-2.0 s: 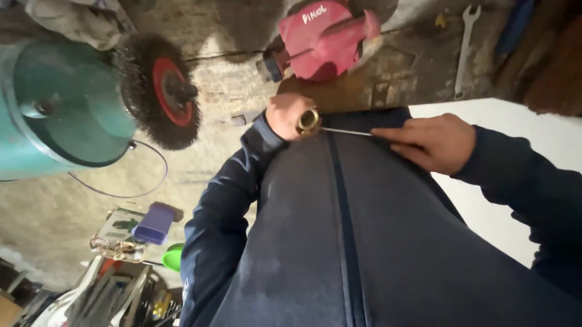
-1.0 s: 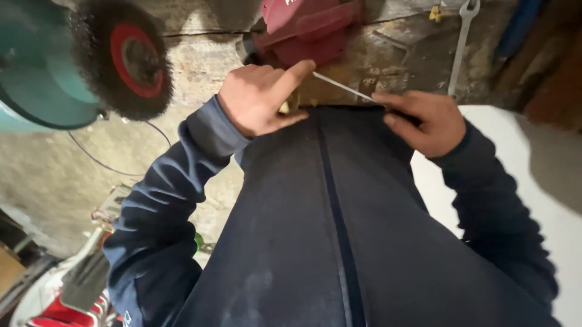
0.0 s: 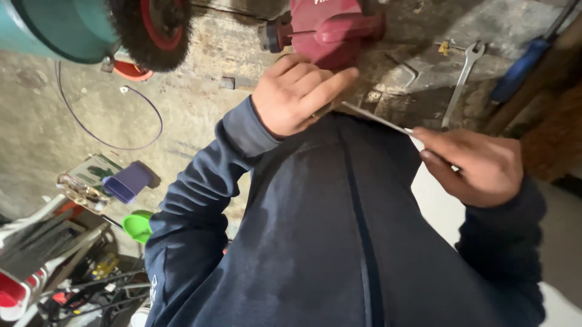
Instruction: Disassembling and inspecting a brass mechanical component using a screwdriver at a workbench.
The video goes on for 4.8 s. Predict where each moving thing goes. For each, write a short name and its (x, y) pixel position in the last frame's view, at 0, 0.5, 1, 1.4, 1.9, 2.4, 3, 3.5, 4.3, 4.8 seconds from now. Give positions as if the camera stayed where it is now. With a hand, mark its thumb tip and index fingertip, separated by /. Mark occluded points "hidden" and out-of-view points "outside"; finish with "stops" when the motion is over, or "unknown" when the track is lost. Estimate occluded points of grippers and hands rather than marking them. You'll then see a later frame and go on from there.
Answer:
brass valve body with dark union nut: (320, 111) (331, 103) (350, 99) (353, 91) hidden hidden (340, 156) (316, 160) (319, 148) (313, 155)
screwdriver with black and orange handle: (407, 133) (382, 129) (410, 124) (406, 113) (479, 110) (483, 127) (433, 135) (368, 136) (353, 122) (395, 75)
small yellow plastic piece: hidden hidden hidden hidden hidden hidden (361, 155) (334, 150) (343, 140) (379, 82)
left hand: (333, 99)/(355, 66) (328, 123)/(377, 71) (349, 111)/(399, 68) (348, 104)/(397, 52) (350, 87)/(345, 67) (353, 80)/(348, 61) (352, 171)/(361, 147) (333, 157)/(335, 140) (337, 163)/(334, 128) (334, 173)/(333, 139)
right hand: (424, 150)/(419, 128) (407, 151)/(390, 132) (434, 149)/(418, 129) (424, 151)/(414, 118) (482, 132)/(483, 111) (481, 142)/(493, 120) (431, 148)/(436, 131) (353, 163)/(351, 146) (344, 153)/(349, 135) (378, 95)/(394, 75)

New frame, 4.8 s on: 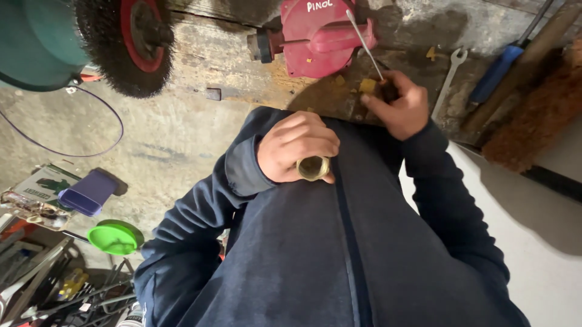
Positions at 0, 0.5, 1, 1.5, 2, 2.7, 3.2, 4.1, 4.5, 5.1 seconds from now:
screwdriver with black and orange handle: (381, 78) (403, 125) (325, 119) (354, 120) (408, 182) (361, 182) (360, 183) (348, 177) (379, 184) (365, 178)
left hand: (334, 184)/(334, 151) (339, 174)/(339, 156) (335, 177)/(337, 145) (326, 166)/(316, 151) (320, 161)/(333, 144) (310, 163)/(320, 144) (312, 169)/(324, 159) (310, 168)/(321, 158) (309, 164)/(315, 154) (312, 163)/(318, 152)
right hand: (366, 99)/(380, 78) (390, 140)/(401, 129) (323, 151)/(315, 130) (355, 151)/(345, 113) (426, 196)/(414, 173) (381, 200)/(373, 186) (398, 207)/(369, 188) (381, 202)/(355, 179) (399, 207)/(389, 188) (387, 201)/(376, 182)

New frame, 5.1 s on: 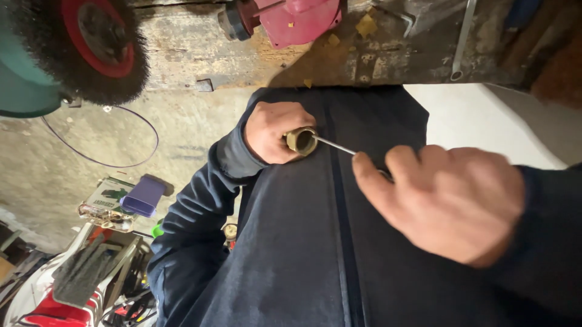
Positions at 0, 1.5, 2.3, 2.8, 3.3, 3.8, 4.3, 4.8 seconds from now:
brass valve body with dark union nut: (302, 141) (303, 160) (309, 151) (300, 148) (283, 179) (269, 183) (233, 146) (220, 100)
screwdriver with black and orange handle: (353, 153) (363, 168) (352, 140) (357, 160) (384, 178) (397, 152) (352, 143) (320, 146)
left hand: (310, 142)/(311, 130) (304, 150)/(311, 143) (309, 147)/(311, 133) (308, 135)/(303, 125) (315, 162)/(289, 151) (308, 178)/(279, 161) (219, 159)/(233, 116) (170, 88)/(233, 69)
right hand: (383, 175)/(367, 155) (399, 199)/(375, 170) (381, 149)/(363, 144) (384, 181)/(364, 160) (417, 193)/(392, 177) (421, 166)/(403, 151) (371, 149)/(357, 137) (355, 173)/(323, 144)

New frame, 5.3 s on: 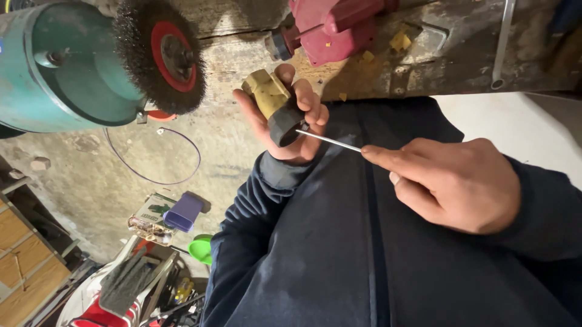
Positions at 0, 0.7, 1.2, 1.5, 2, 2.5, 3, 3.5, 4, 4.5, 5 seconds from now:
brass valve body with dark union nut: (273, 105) (264, 101) (267, 103) (320, 93) (327, 100) (352, 104) (350, 107) (350, 111) (343, 96) (358, 96) (356, 106)
screwdriver with black and orange handle: (361, 150) (345, 142) (401, 140) (379, 87) (387, 90) (393, 82) (390, 89) (389, 84) (394, 71) (399, 69) (401, 107)
left hand: (231, 95)/(287, 75) (235, 101)/(256, 72) (224, 98)/(276, 71) (273, 101)/(309, 63) (325, 123)/(313, 70) (354, 141)/(346, 82) (363, 131)/(346, 80) (358, 127)/(341, 83) (343, 110)/(343, 78) (360, 119)/(359, 73) (340, 125)/(348, 82)
right hand: (393, 182)/(362, 150) (367, 160)/(350, 138) (385, 162)/(383, 136) (345, 135)/(360, 88) (362, 124)/(362, 70) (363, 139)/(366, 75) (363, 132)/(362, 77) (370, 124)/(364, 76) (376, 97)/(364, 70) (373, 105)/(374, 70) (364, 125)/(376, 84)

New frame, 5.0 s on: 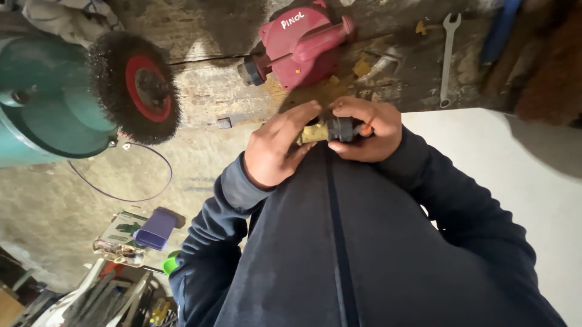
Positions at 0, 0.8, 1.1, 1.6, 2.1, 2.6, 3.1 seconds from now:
brass valve body with dark union nut: (324, 130) (325, 148) (324, 134) (326, 144) (326, 147) (323, 141) (328, 150)
screwdriver with black and orange handle: (365, 130) (376, 153) (374, 142) (372, 148) (369, 128) (374, 142) (373, 144)
left hand: (309, 147)/(315, 110) (303, 163)/(299, 166) (302, 146)/(301, 134) (303, 158)/(304, 157) (305, 162)/(304, 165) (317, 152)/(316, 120) (307, 153)/(322, 140)
right hand: (332, 145)/(341, 109) (343, 154)/(355, 130) (336, 152)/(349, 115) (340, 150)/(353, 124) (344, 162)/(338, 112) (345, 157)/(342, 124) (349, 163)/(343, 132)

